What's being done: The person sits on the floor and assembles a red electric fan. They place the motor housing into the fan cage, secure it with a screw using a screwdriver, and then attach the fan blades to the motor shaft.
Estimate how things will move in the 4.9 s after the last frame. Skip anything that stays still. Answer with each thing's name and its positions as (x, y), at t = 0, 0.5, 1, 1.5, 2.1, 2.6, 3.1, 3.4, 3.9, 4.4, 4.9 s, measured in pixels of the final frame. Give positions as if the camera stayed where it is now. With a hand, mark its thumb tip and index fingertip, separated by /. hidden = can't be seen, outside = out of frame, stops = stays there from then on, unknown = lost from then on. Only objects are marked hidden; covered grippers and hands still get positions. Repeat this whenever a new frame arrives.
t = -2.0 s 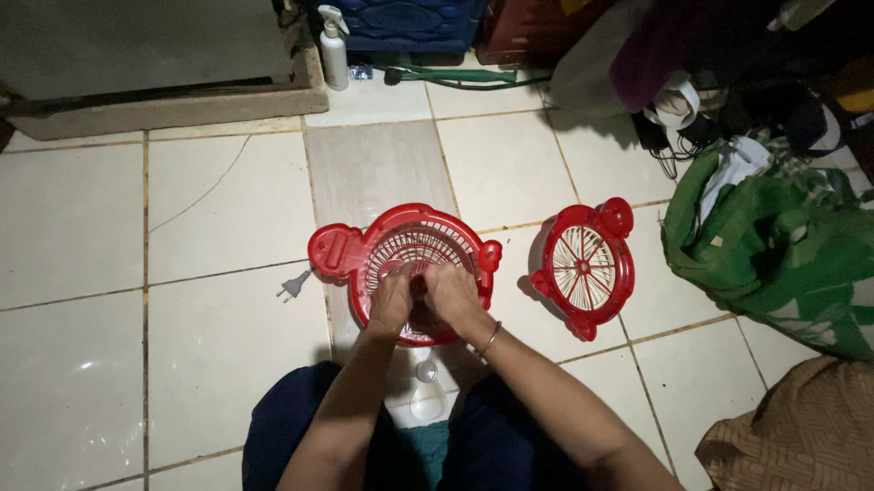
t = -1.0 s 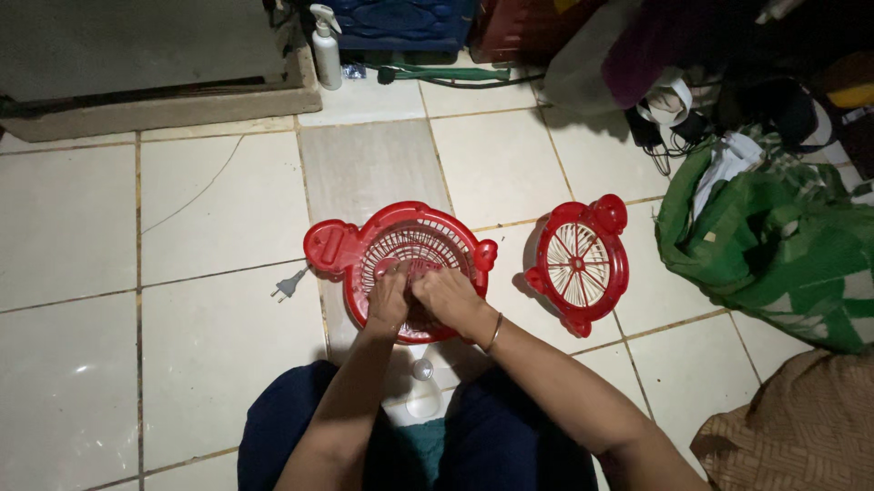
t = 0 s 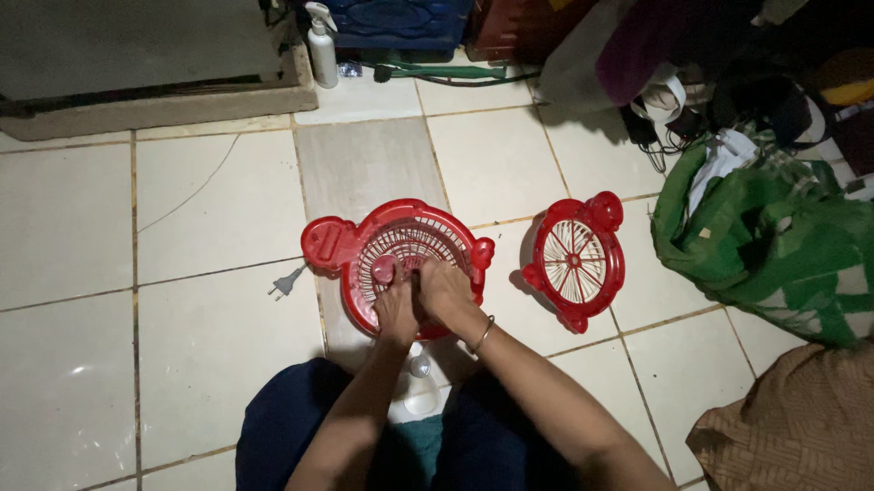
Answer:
screwdriver: (414, 282) (415, 282) (437, 271) (460, 261) (456, 262) (454, 261) (454, 263) (447, 262) (433, 262) (443, 252) (433, 263)
left hand: (417, 301)/(401, 263) (411, 288)/(402, 262) (409, 288)/(403, 262) (432, 299)/(404, 257) (428, 302)/(412, 260) stops
right hand: (429, 280)/(432, 276) (429, 286)/(428, 281) (425, 274)/(428, 280) (464, 263)/(463, 256) (473, 275)/(461, 257) (468, 275)/(455, 253) (471, 276)/(457, 258) (461, 268)/(459, 268) (436, 271)/(440, 269) (444, 260)/(449, 259) (443, 269)/(443, 270)

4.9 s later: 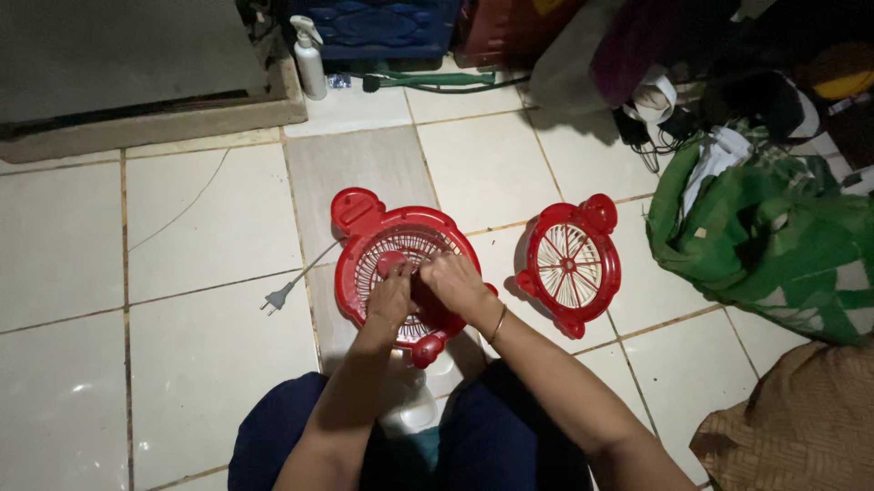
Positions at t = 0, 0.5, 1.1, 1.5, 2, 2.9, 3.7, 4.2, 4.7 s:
screwdriver: (425, 269) (427, 263) (426, 264) (431, 262) (433, 261) (449, 256) (433, 260) stops
left hand: (416, 311)/(408, 262) (407, 290)/(407, 275) (412, 296)/(410, 266) (417, 307)/(409, 261) (406, 289)/(410, 263) (414, 307)/(410, 260) stops
right hand: (435, 274)/(435, 275) (434, 262)/(436, 267) (436, 268)/(435, 270) (443, 277)/(443, 267) (432, 272)/(436, 271) (453, 272)/(456, 265) (433, 259)/(442, 253) (438, 264)/(447, 275) (437, 281)/(441, 271)

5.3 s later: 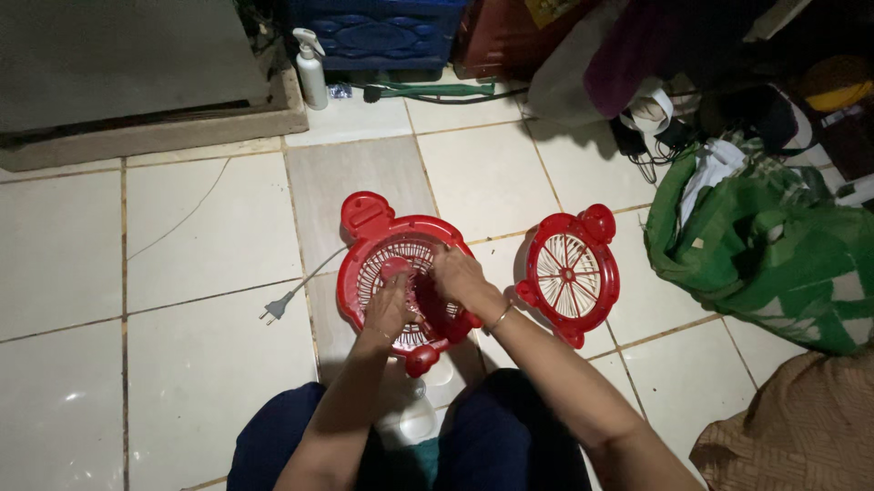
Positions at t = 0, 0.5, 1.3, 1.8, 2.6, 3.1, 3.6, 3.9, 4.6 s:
screwdriver: (436, 265) (434, 269) (435, 271) (438, 267) (441, 269) (438, 271) (439, 272) (419, 280) (428, 276)
left hand: (418, 319)/(406, 270) (414, 319)/(402, 269) (403, 298)/(399, 267) (383, 285)/(380, 266) (396, 297)/(389, 261) (412, 302)/(378, 267) (406, 301)/(382, 276) (404, 304)/(386, 296) (406, 303)/(393, 308)
right hand: (442, 273)/(441, 256) (443, 270)/(447, 273) (445, 270)/(446, 277) (444, 270)/(448, 272) (445, 278)/(452, 268) (439, 276)/(445, 275) (440, 286)/(449, 266) (426, 285)/(429, 286) (430, 270)/(438, 271)

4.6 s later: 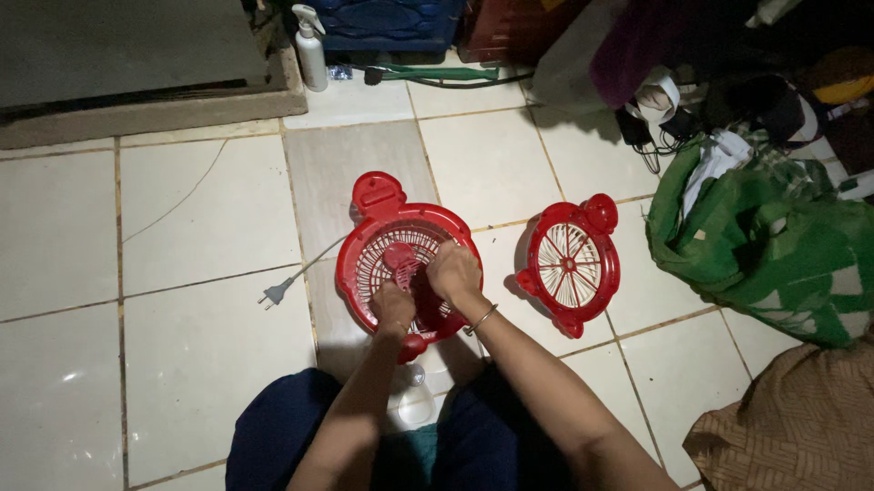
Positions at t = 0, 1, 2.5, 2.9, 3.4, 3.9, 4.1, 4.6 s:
screwdriver: (436, 263) (449, 264) (403, 280) hidden hidden hidden hidden (412, 267)
left hand: (410, 290)/(398, 295) (404, 297)/(398, 297) (414, 296)/(406, 288) (427, 294)/(405, 276) (416, 284)/(408, 285) (420, 288)/(411, 284) (421, 289)/(410, 283) (421, 331)/(411, 320)
right hand: (438, 257)/(446, 258) (450, 265)/(456, 261) (411, 284)/(413, 287) (400, 271)/(403, 279) (418, 278)/(414, 277) (408, 275)/(412, 281) (410, 274)/(413, 280) (413, 271)/(415, 266)

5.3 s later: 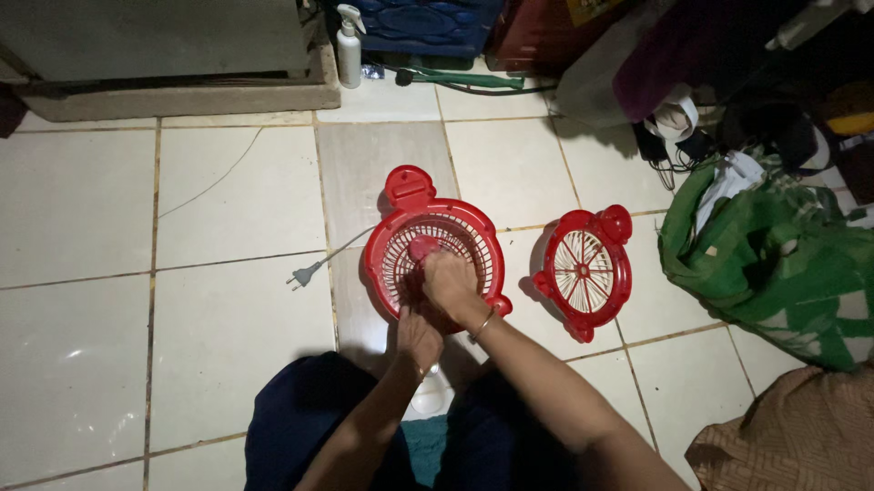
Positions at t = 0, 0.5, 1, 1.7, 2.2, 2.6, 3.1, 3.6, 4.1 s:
left hand: (437, 328)/(434, 318) (420, 291)/(416, 269) (422, 278)/(423, 248) (415, 264)/(428, 239) (424, 252)/(432, 240) (427, 266)/(439, 244) (432, 281)/(434, 243) (405, 295)/(398, 260) (437, 310)/(415, 297)
right hand: (434, 272)/(434, 272) (451, 277)/(445, 252) (448, 279)/(440, 252) (450, 278)/(451, 273) (448, 275)/(450, 271) (443, 274)/(447, 270) (428, 258)/(431, 263) (443, 268)/(444, 264) (443, 265)/(444, 266)

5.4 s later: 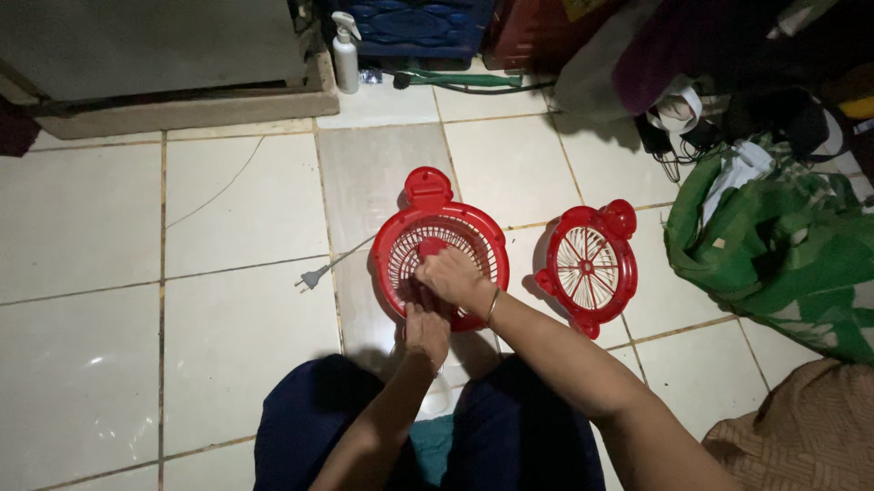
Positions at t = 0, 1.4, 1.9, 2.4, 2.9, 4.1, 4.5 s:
screwdriver: (421, 273) (432, 264) (442, 258) (451, 252) (484, 266) (450, 252) (444, 255)
left hand: (438, 329)/(434, 332) (400, 297)/(389, 263) (398, 293)/(384, 275) (405, 298)/(370, 280) (441, 293)/(427, 247) (437, 300)/(429, 253) (429, 294)/(430, 253)
right hand: (432, 274)/(434, 274) (443, 278)/(444, 274) (431, 267)/(431, 275) (456, 265)/(461, 255) (489, 269)/(483, 261) (453, 255)/(455, 252) (454, 260)/(456, 259)

